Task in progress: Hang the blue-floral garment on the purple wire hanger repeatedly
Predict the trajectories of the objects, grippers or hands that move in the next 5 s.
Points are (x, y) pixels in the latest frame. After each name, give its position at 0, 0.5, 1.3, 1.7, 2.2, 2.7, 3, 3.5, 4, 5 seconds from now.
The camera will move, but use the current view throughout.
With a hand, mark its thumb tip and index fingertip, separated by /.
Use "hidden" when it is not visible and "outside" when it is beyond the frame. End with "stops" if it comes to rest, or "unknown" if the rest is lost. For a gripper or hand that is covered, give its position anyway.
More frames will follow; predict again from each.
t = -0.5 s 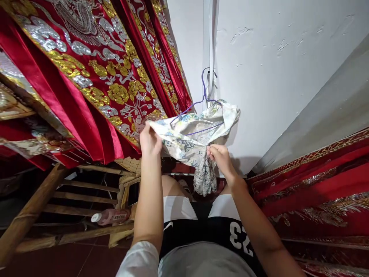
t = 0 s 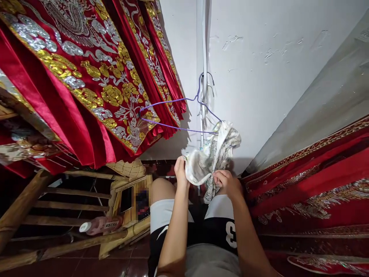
blue-floral garment: (212, 158) (207, 178) (199, 159) (205, 153) (211, 149) (209, 148) (212, 138) (163, 187) (203, 152) (197, 153)
purple wire hanger: (193, 114) (193, 114) (193, 114) (203, 115) (202, 107) (197, 104) (188, 98) (166, 161) (212, 108) (203, 117)
left hand: (185, 155)/(186, 158) (208, 167)/(211, 160) (172, 145)/(169, 152) (173, 126)/(180, 120) (164, 115)/(165, 112) (168, 118)/(172, 120) (167, 117)/(168, 121) (189, 125)/(196, 137) unknown
right hand: (213, 171)/(217, 181) (211, 159)/(196, 165) (225, 131)/(224, 134) (238, 129)/(246, 105) (248, 120)/(246, 127) (261, 109)/(242, 112) (267, 96)/(237, 98) (213, 146)/(211, 147) (255, 119)/(244, 124) (207, 170)/(208, 182)

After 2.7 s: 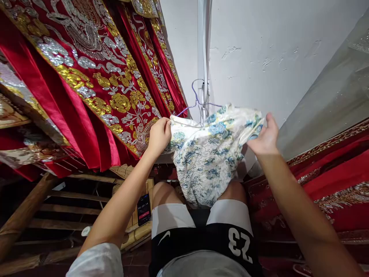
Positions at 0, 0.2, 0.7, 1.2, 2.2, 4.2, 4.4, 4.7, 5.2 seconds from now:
blue-floral garment: (210, 152) (213, 143) (166, 192) (205, 157) (199, 158) (207, 151) (209, 154) (215, 154) (211, 183)
purple wire hanger: (199, 112) (191, 107) (169, 166) (213, 115) (205, 123) stops
left hand: (171, 124)/(175, 126) (170, 123)/(171, 126) (191, 130)/(198, 142) unknown
right hand: (260, 115)/(242, 118) (265, 104)/(237, 105) (215, 150)/(212, 152) (255, 125)/(245, 129) (209, 175)/(210, 187) (201, 169)/(202, 178) (198, 173)/(198, 182) (218, 168)/(220, 179) (220, 161)/(209, 171)

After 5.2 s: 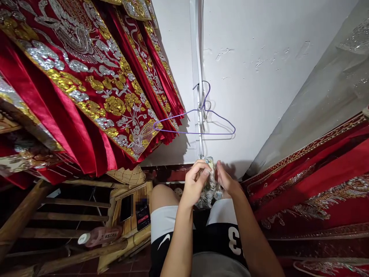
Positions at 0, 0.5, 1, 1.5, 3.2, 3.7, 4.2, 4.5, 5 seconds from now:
blue-floral garment: (209, 183) (208, 177) (197, 169) (202, 162) hidden (196, 154) (196, 161) (196, 161) (204, 158)
purple wire hanger: (199, 122) (199, 122) (199, 122) (213, 123) hidden hidden (203, 126) stops
left hand: (209, 170)/(211, 174) (199, 179)/(195, 183) (168, 166)/(167, 170) (176, 133)/(182, 129) unknown
right hand: (217, 161)/(206, 171) (210, 159)/(208, 153) (217, 143)/(221, 147) (229, 145)/(229, 140) (224, 227)/(201, 167) (222, 181)/(213, 175) (207, 179)/(211, 191) (205, 180)/(208, 190) (206, 183)/(204, 189)

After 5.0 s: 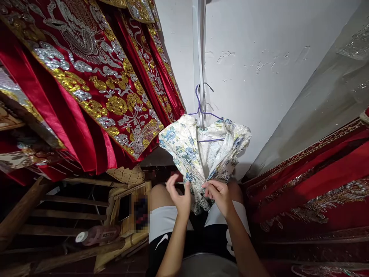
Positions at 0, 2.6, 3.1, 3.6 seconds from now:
blue-floral garment: (204, 158) (217, 173) (209, 184) (203, 169)
left hand: (188, 181)/(179, 175) (202, 168)/(205, 171) (198, 167)/(202, 153) (186, 172)/(178, 178)
right hand: (205, 183)/(202, 189) (214, 168)/(216, 178) unknown

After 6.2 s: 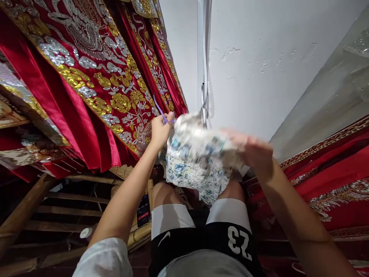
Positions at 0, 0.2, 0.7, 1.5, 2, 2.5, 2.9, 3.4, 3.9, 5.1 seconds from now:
blue-floral garment: (203, 158) (172, 205) (199, 150) (196, 157) (192, 154) (205, 151) (207, 150) (203, 149) (215, 149) (206, 184)
purple wire hanger: (168, 122) (159, 151) (219, 117) (209, 121) stops
left hand: (173, 113)/(168, 126) (163, 119)/(176, 135) (170, 137)/(191, 140) (204, 185)/(201, 174) (186, 179)/(175, 174) (206, 182)/(204, 187) (200, 154)/(202, 147) (172, 118)/(174, 122) (182, 156)/(183, 158) (205, 177)/(209, 173)
right hand: (241, 134)/(208, 135) (204, 174)/(195, 147) (240, 145)/(245, 122) (211, 176)/(213, 186) (213, 173)/(213, 184) (208, 146)/(208, 154) (207, 127)/(206, 136) (208, 149)/(208, 157) (218, 165)/(216, 173) (212, 169)/(210, 166)

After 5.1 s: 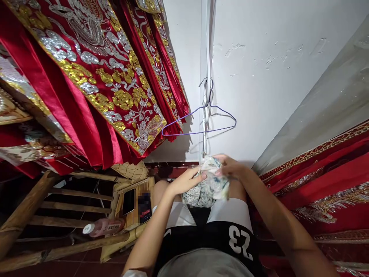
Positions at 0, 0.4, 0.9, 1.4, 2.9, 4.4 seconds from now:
blue-floral garment: (208, 183) (201, 170) (200, 161) (197, 166) (220, 151) (195, 147)
purple wire hanger: (204, 120) (204, 120) (204, 120) (217, 124) (210, 114) hidden
left hand: (207, 176)/(210, 172) (179, 171)/(172, 180) (170, 142)/(170, 149) (181, 125)/(188, 121) (177, 123)/(179, 119) unknown
right hand: (214, 168)/(212, 165) (210, 138)/(205, 130) (232, 143)/(232, 145) (223, 150)/(223, 152) unknown

